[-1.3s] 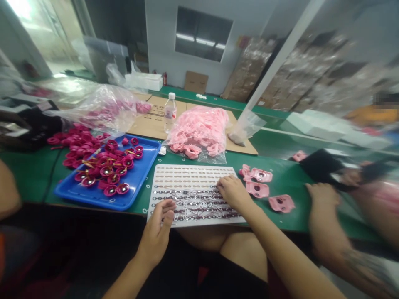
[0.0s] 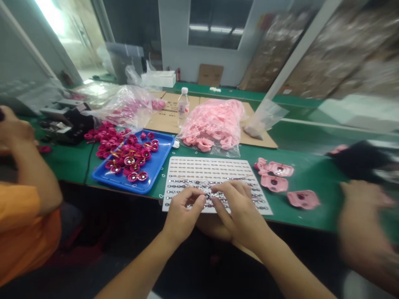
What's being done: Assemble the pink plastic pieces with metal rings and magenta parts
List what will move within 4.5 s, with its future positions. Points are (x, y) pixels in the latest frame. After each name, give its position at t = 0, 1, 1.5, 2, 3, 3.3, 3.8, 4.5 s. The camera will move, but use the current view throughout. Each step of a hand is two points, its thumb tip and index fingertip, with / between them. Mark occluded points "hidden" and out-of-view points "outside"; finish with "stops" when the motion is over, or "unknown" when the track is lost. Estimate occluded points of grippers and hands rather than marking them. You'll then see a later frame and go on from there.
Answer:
light pink plastic shell: hidden (199, 138) (209, 156) (226, 184) (214, 203) (199, 203) (143, 206) (97, 201)
small dark metal ring: (208, 196) hidden hidden (240, 204) hidden hidden hidden hidden
left hand: (204, 198)/(208, 199) (207, 161)/(205, 160) unknown
right hand: (221, 200)/(216, 196) (237, 232)/(238, 236) unknown

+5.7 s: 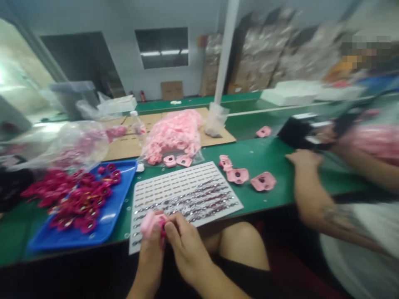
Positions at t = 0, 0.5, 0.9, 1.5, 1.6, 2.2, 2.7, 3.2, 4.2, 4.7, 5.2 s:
light pink plastic shell: (152, 223) (219, 182) (239, 161) (243, 161) stops
light pink plastic shell: (185, 160) (185, 160) (185, 160) (185, 160) (185, 160) (185, 160) (185, 160) (185, 160) (185, 160) (189, 160) (183, 169)
round magenta part: (163, 226) (194, 201) (216, 183) (243, 161) stops
small dark metal ring: hidden hidden hidden hidden hidden (170, 215) (160, 230) (163, 225) hidden hidden hidden
left hand: (161, 221)/(164, 213) (191, 226)/(196, 211) (178, 259)/(179, 239) (157, 256)/(159, 241) (155, 256)/(158, 241) (157, 228)/(170, 226) (159, 229)/(164, 232) (159, 230)/(165, 225) (176, 166)/(176, 166) (191, 161)/(185, 154) (180, 169)/(181, 173)
right hand: (173, 229)/(168, 224) (226, 184)/(226, 175) (242, 148)/(246, 147) (204, 182)/(203, 183) (204, 180)/(203, 181) (180, 220)/(173, 218) (171, 246)/(160, 242) (174, 229)/(170, 225) unknown

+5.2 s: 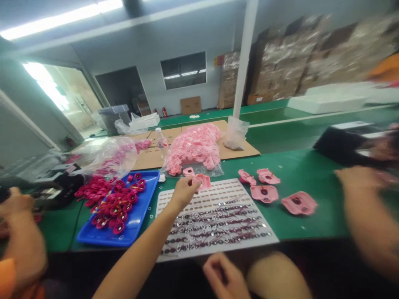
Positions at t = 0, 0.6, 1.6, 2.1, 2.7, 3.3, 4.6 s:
light pink plastic shell: (202, 181) (188, 220) (108, 251) (116, 242) (163, 239) (171, 243) (196, 228)
round magenta part: hidden hidden (133, 188) (141, 206) (181, 241) (186, 245) (203, 228)
left hand: (199, 182)/(200, 186) (180, 229)/(186, 234) (75, 260)/(97, 241) (85, 250)/(105, 230) (138, 246)/(158, 225) (147, 251)/(167, 228) (200, 230)/(199, 215)

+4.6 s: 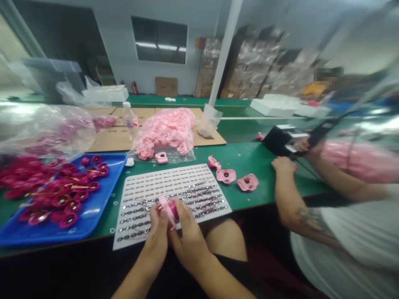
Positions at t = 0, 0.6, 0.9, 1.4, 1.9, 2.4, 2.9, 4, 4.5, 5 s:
light pink plastic shell: (166, 210) (229, 162) stops
light pink plastic shell: (161, 158) (161, 158) (161, 158) (161, 158) (161, 158) (161, 158) (161, 158) (164, 157) (155, 163) (145, 170)
round magenta part: (173, 210) (229, 162) stops
small dark metal ring: hidden hidden hidden (186, 176) (163, 203) (165, 209) (168, 214) (163, 258) (161, 246) (159, 230)
left hand: (171, 212)/(170, 198) (160, 228)/(162, 210) (157, 222)/(160, 208) (153, 222)/(157, 210) (155, 208)/(162, 208) (159, 213)/(165, 207) (162, 215)/(169, 212) (167, 157)/(164, 152) unknown
right hand: (174, 228)/(176, 201) (230, 157)/(232, 154) (196, 182)/(194, 182) (195, 180)/(193, 181) (178, 204)/(174, 207) (178, 214)/(172, 208) (178, 216)/(176, 217) (277, 154)/(282, 159) unknown

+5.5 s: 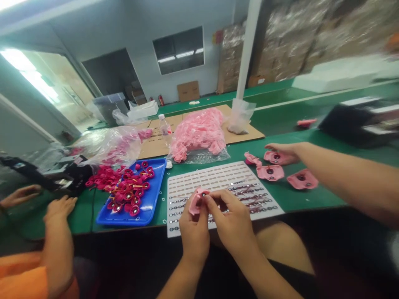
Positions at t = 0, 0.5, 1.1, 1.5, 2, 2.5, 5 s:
light pink plastic shell: (197, 202) (180, 210) (116, 220) (113, 222) (129, 222) (155, 230) (248, 158)
round magenta part: hidden hidden hidden (135, 187) (143, 224) (166, 232) hidden
left hand: (207, 204)/(201, 190) (191, 212)/(187, 195) (122, 220)/(125, 211) (124, 222)/(119, 210) (127, 228)/(139, 204) (157, 246)/(159, 213) (194, 210)/(195, 199)
right hand: (214, 198)/(209, 200) (194, 201)/(190, 197) (140, 194)/(138, 191) (140, 189)/(136, 183) (151, 229)/(147, 211) (173, 237)/(171, 224) (251, 155)/(248, 154)

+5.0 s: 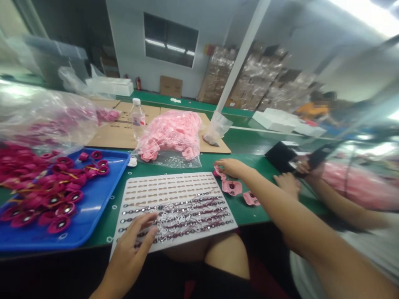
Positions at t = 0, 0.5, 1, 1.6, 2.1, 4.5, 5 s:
light pink plastic shell: (219, 171) (229, 171) (239, 170) stops
left hand: (157, 231)/(160, 215) (152, 232)/(156, 217) (154, 234)/(160, 220) (157, 239)/(162, 224) (157, 238)/(163, 226) unknown
right hand: (223, 169)/(220, 166) (224, 163)/(230, 166) (211, 195)/(209, 194) (209, 196)/(208, 195) (214, 190)/(210, 191) unknown

